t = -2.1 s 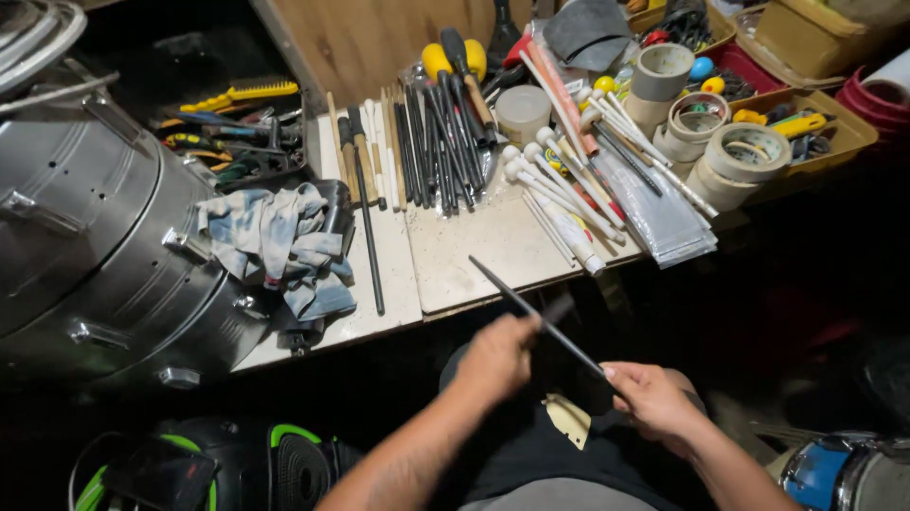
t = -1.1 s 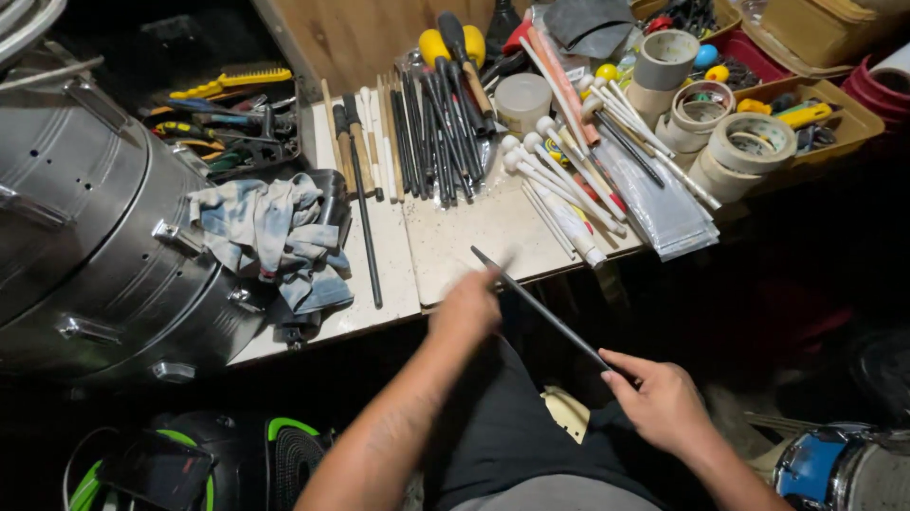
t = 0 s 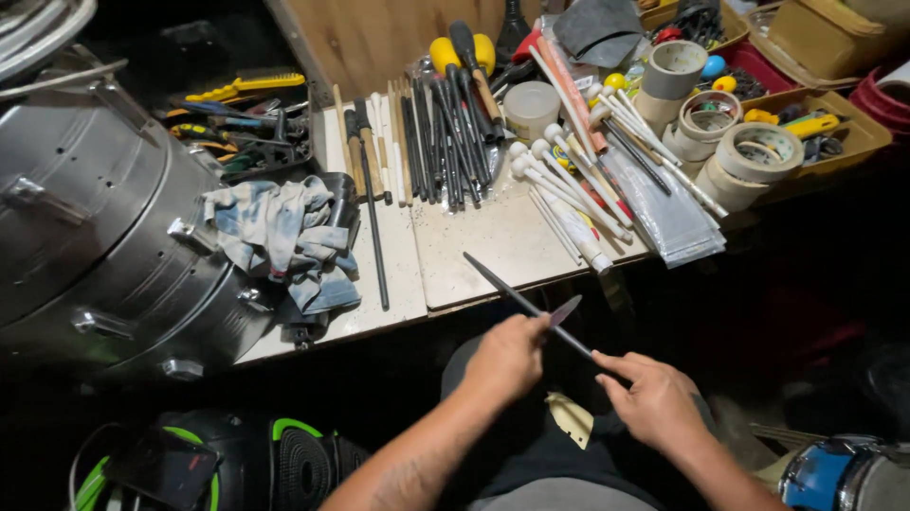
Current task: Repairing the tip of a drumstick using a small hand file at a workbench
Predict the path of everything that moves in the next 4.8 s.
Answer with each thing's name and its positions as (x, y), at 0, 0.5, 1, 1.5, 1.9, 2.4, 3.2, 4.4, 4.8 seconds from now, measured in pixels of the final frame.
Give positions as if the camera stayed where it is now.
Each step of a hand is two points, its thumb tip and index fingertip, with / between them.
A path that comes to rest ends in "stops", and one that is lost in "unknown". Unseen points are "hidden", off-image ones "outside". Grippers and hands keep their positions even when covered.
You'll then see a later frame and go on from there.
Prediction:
black drumstick: (546, 319) (545, 317) (546, 314) (547, 313) (544, 313) (548, 316) (547, 317) (555, 318) (599, 315)
small knife-like hand file: (557, 315) (518, 295) (539, 300) (508, 284) (557, 312) (565, 325) (562, 330) (545, 317) (439, 266)
left hand: (534, 337)/(547, 310) (508, 318)/(520, 294) (525, 330)/(536, 309) (498, 316)/(513, 291) (527, 347)/(547, 315) (528, 351)/(551, 322) (531, 356)/(548, 328) (517, 349)/(531, 314) (437, 290)/(432, 264)
right hand: (603, 374)/(596, 352) (599, 369)/(594, 352) (602, 365)/(598, 350) (603, 369)/(597, 349) (601, 370)/(596, 352) (606, 372)/(601, 355) (605, 369)/(603, 356) (613, 363)/(617, 386) (654, 383)/(654, 360)

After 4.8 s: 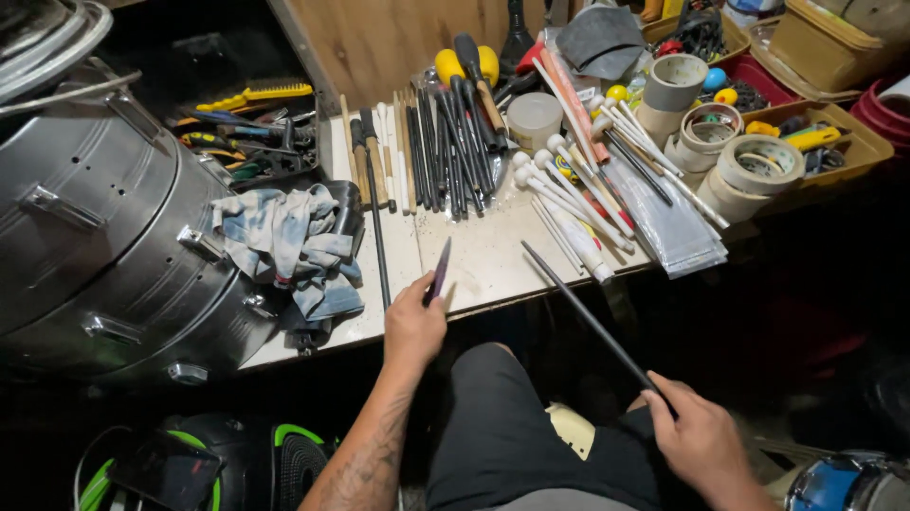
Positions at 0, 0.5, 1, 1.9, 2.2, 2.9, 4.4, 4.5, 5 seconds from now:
black drumstick: (597, 326) (587, 333) (582, 336) (583, 335) (547, 353) (536, 365) (596, 346) (548, 383) (543, 360)
small knife-like hand file: (439, 275) (439, 274) (456, 278) (462, 290) (443, 296) (430, 293) (427, 286) (430, 286) (416, 274)
left hand: (437, 299)/(432, 273) (439, 296)/(435, 285) (449, 299)/(450, 290) (462, 310)/(462, 296) (444, 320)/(444, 308) (429, 318)/(422, 311) (426, 321)/(429, 310) (428, 322)/(430, 311) (416, 312)/(414, 300)
right hand: (652, 395)/(652, 372) (648, 397)/(646, 366) (642, 404)/(638, 387) (645, 409)/(642, 377) (616, 408)/(614, 377) (611, 416)/(606, 388) (644, 430)/(639, 392) (634, 447)/(621, 408) (597, 414)/(588, 382)

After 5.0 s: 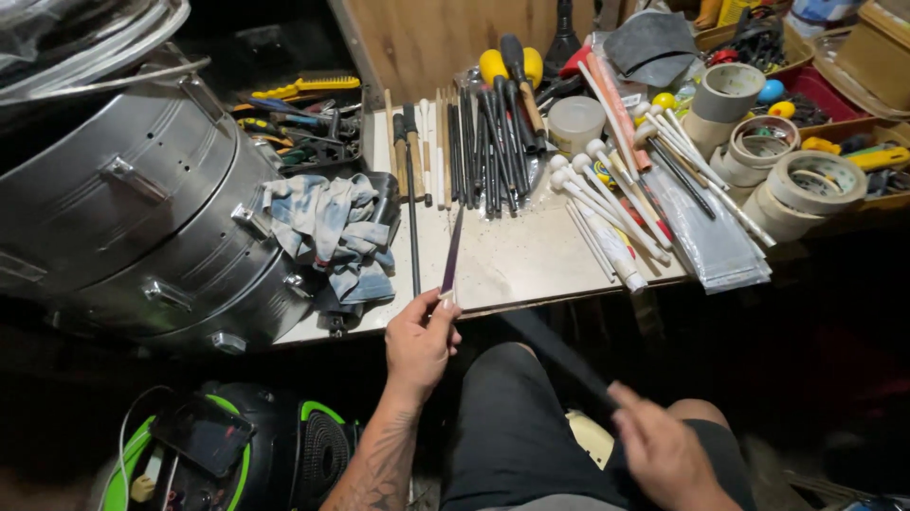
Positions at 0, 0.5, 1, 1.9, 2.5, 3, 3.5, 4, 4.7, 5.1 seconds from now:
black drumstick: (569, 363) (559, 349) (584, 360) (580, 357) (579, 355) (578, 349) (580, 353) (580, 354) (585, 359) (590, 362)
small knife-like hand file: (451, 265) (444, 265) (487, 289) (524, 297) (501, 282) (500, 284) (511, 293) (517, 301) (507, 293) (545, 330)
left hand: (448, 303)/(446, 291) (435, 295)/(444, 295) (477, 315)/(476, 295) (506, 314)/(510, 295) (496, 305)/(499, 293) (490, 308)/(492, 292) (498, 320)/(498, 299) (497, 321)/(502, 301) (500, 323)/(507, 303) (528, 353)/(535, 331)
right hand: (621, 423)/(614, 389) (634, 426)/(628, 394) (654, 430)/(649, 397) (651, 426)/(643, 394) (651, 422)/(642, 389) (655, 424)/(646, 388) (655, 422)/(647, 394) (657, 416)/(646, 407) (655, 407)/(653, 432) (658, 408)/(639, 419)

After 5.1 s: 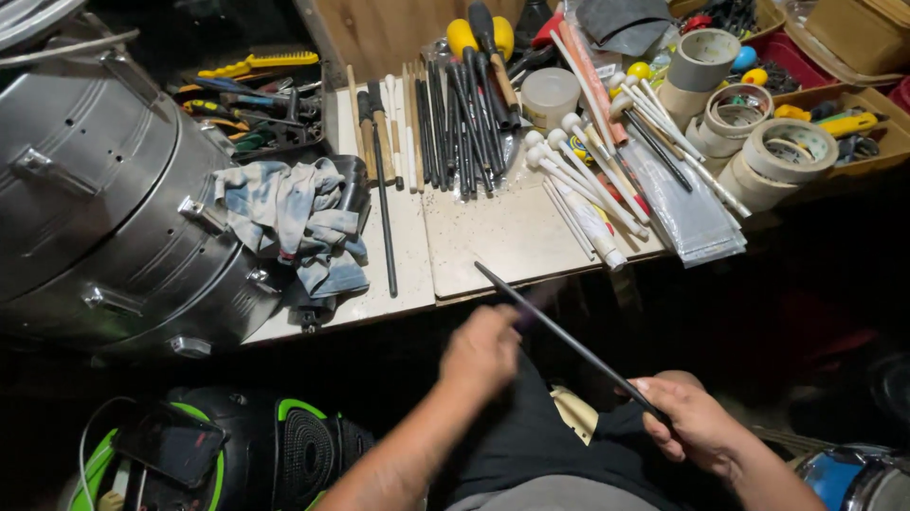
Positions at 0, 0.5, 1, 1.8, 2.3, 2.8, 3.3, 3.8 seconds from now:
black drumstick: (572, 341) (564, 337) (576, 320) (593, 324) (534, 399) (622, 387) (592, 365) (546, 308)
small knife-like hand file: (526, 312) (489, 293) (509, 404) (473, 328) (413, 373) (419, 367) (458, 298) (422, 285)
left hand: (510, 336)/(516, 314) (480, 321)/(479, 300) (496, 390)/(508, 393) (451, 333)/(453, 334) (412, 399)/(412, 392) (412, 393)/(411, 383) (450, 335)/(449, 313) (423, 321)/(417, 293)
right hand: (640, 382)/(622, 394) (633, 388)/(618, 389) (645, 384)/(639, 377) (659, 387)/(652, 380) (627, 443)/(619, 435) (692, 434)/(690, 438) (686, 433)/(678, 431) (617, 374)/(610, 368)

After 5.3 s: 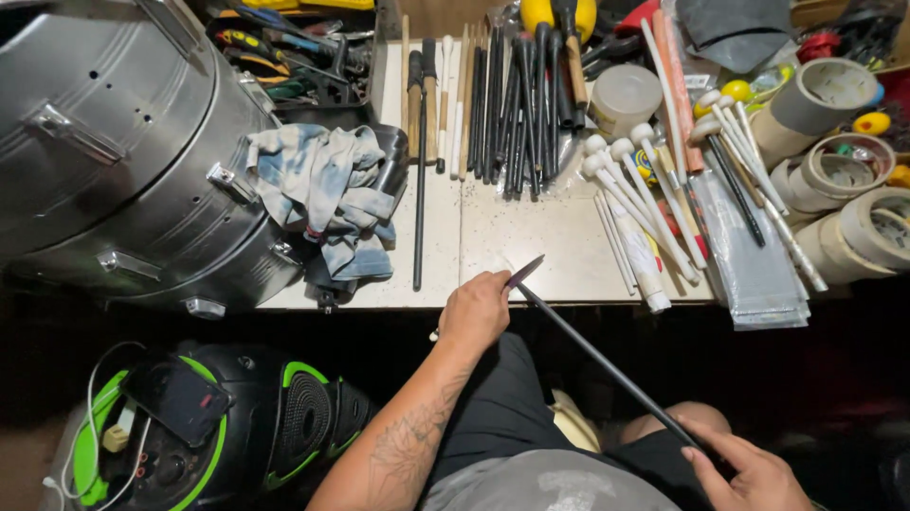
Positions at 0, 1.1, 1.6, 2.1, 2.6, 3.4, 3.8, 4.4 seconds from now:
small knife-like hand file: (518, 277) (547, 289) (516, 273) (531, 274) (533, 269) (540, 272) (536, 271) (560, 288)
left hand: (506, 293)/(510, 276) (529, 298)/(534, 287) (511, 287)/(509, 281) (521, 292)/(527, 275) (527, 295)/(534, 281) (529, 293)/(536, 282) (527, 296)/(535, 277) (540, 300)/(549, 287)
right hand: (691, 457)/(684, 419) (686, 444)/(677, 412) (685, 446)/(681, 415) (685, 444)/(677, 408) (681, 438)/(669, 405) (682, 436)/(672, 402) (687, 436)/(679, 407) (683, 430)/(673, 401)

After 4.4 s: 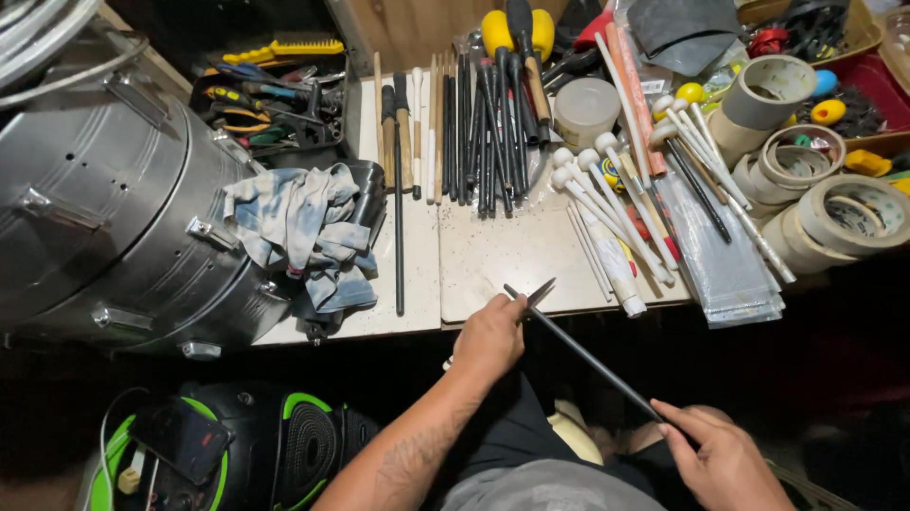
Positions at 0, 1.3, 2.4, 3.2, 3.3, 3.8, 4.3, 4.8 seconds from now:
small knife-like hand file: (533, 298) (528, 279) (535, 289) (518, 278) (519, 280) (523, 285) (521, 284) (550, 305)
left hand: (514, 312)/(524, 298) (513, 303)/(520, 285) (513, 307)/(522, 291) (507, 297)/(508, 280) (510, 297)/(509, 281) (517, 304)/(523, 293) (513, 307)/(521, 293) (519, 327)/(536, 301)

